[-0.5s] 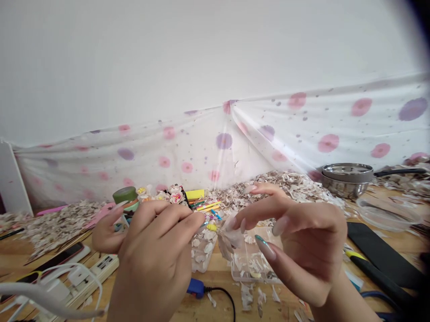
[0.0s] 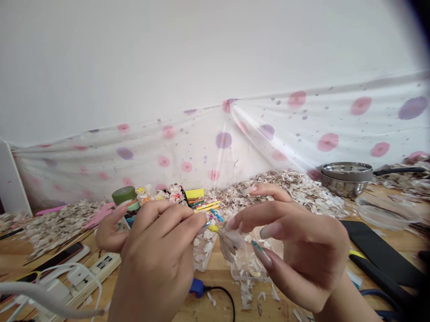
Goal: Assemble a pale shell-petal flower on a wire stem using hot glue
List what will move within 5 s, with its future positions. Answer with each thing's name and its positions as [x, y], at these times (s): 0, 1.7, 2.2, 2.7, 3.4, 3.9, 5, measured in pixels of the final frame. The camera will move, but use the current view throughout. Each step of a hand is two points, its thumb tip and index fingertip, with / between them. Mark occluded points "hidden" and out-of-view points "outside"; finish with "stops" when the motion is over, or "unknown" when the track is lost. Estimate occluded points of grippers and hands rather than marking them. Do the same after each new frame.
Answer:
pale shell-petal flower on wire stem: [230, 241] [218, 212] [222, 204] [229, 211] [240, 214] stops
left hand: [183, 224]/[208, 220] [229, 197]/[217, 210] [226, 197]/[227, 189] [241, 213]/[235, 198] [191, 203]/[213, 204] [194, 205]/[215, 201] [199, 211]/[218, 209]
right hand: [262, 255]/[261, 246] [252, 225]/[228, 179] [241, 232]/[229, 188] [244, 232]/[247, 195] [273, 182]/[262, 177] [244, 200]/[254, 210] [251, 200]/[256, 210]

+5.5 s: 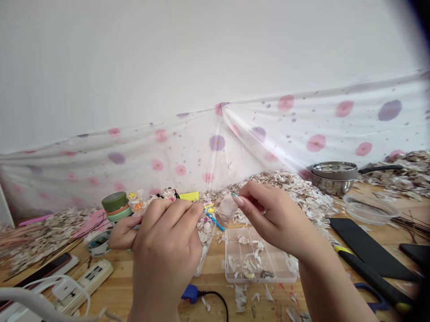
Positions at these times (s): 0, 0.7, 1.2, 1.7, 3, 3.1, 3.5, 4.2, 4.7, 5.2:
pale shell-petal flower on wire stem: [226, 210] [224, 213] [227, 212] [217, 209] [226, 210] [226, 210] [226, 208] [219, 207] [212, 205] [212, 206]
pale translucent shell petal: [228, 206] [226, 209] [230, 209] [242, 197] [228, 206] [228, 206] [228, 204] hidden hidden hidden
left hand: [180, 217]/[202, 210] [181, 217]/[202, 209] [180, 215]/[203, 211] [170, 216]/[191, 209] [182, 213]/[203, 209] [181, 214]/[203, 209] [181, 214]/[203, 209] [177, 214]/[196, 205] [175, 215]/[192, 208] [176, 211]/[190, 205]
right hand: [237, 199]/[246, 209] [232, 204]/[248, 217] [236, 201]/[250, 218] [248, 192]/[265, 213] [231, 200]/[247, 218] [231, 201]/[247, 219] [241, 192]/[257, 211] [230, 223]/[216, 205] [215, 223]/[204, 204] [212, 225]/[201, 204]

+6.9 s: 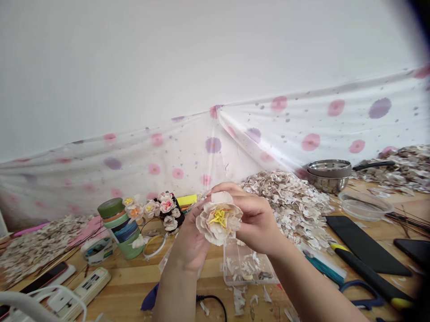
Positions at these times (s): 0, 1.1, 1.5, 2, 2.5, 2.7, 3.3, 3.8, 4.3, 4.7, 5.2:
pale shell-petal flower on wire stem: [219, 219] [221, 213] [219, 208] [215, 206] [223, 217] [223, 217] [201, 200] [212, 207] [216, 219] [221, 212] [225, 203]
left hand: [224, 205]/[217, 209] [236, 217]/[226, 203] [228, 204]/[224, 199] [220, 202]/[218, 198] [227, 203]/[226, 204] [229, 204]/[225, 204] [214, 194]/[210, 183] [204, 200]/[204, 200] [171, 212]/[208, 195] [167, 214]/[213, 194] [192, 220]/[218, 185]
right hand: [216, 223]/[206, 218] [217, 212]/[212, 216] [219, 211]/[210, 207] [214, 222]/[206, 209] [217, 213]/[220, 214] [219, 211]/[222, 214] [207, 212]/[197, 199] [200, 220]/[196, 207] [217, 214]/[205, 219] [214, 210]/[206, 214] [219, 206]/[221, 213]

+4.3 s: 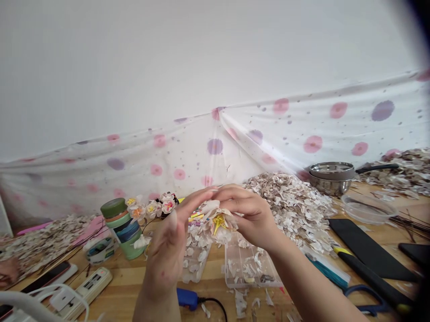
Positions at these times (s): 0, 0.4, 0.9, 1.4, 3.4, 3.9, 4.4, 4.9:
pale shell-petal flower on wire stem: [220, 220] [224, 213] [227, 204] [237, 210] [229, 201] [222, 214] [217, 213] [217, 211]
left hand: [176, 212]/[211, 195] [172, 214]/[216, 195] [196, 220]/[221, 186] [204, 232]/[232, 191] [209, 242]/[217, 239] [203, 215]/[206, 223] [189, 212]/[195, 219] [197, 216]/[205, 208]
right hand: [220, 215]/[208, 220] [217, 211]/[209, 215] [222, 207]/[224, 214] [230, 218]/[232, 218] [223, 200]/[219, 198] [223, 207]/[213, 209] [221, 208]/[210, 210] [221, 208]/[209, 208]

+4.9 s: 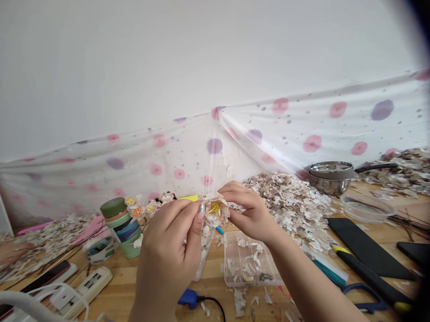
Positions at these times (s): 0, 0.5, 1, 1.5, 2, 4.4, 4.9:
pale shell-petal flower on wire stem: [216, 210] [216, 205] [218, 201] [229, 182] [234, 184] [237, 253] [252, 246]
left hand: [196, 215]/[204, 207] [190, 210]/[195, 211] [170, 249]/[181, 274] unknown
right hand: [220, 207]/[208, 207] [221, 205]/[210, 205] [221, 200]/[212, 202] [230, 188]/[225, 186] [234, 188]/[233, 189] [222, 265]/[230, 252] [225, 284]/[234, 266]

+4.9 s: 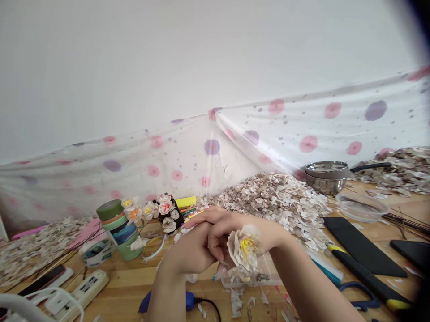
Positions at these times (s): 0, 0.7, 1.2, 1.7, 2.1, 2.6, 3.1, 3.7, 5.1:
pale shell-petal flower on wire stem: [245, 247] [206, 211] [221, 208] [227, 222] [219, 230] [222, 239] [220, 217] [200, 187] [191, 177]
left hand: [222, 249]/[232, 245] [216, 233]/[204, 247] [182, 203]/[182, 208] [209, 216]/[220, 214] [213, 213]/[220, 211] [196, 218]/[210, 219] [188, 219]/[202, 216] [188, 205]/[191, 203] [192, 196]/[189, 199]
right hand: [217, 285]/[228, 267] [213, 224]/[208, 230] [219, 201]/[218, 214] [217, 209]/[210, 213] [212, 212]/[202, 212] [206, 219]/[201, 214] [216, 247]/[222, 241] [195, 252]/[180, 232] [192, 223]/[197, 239]

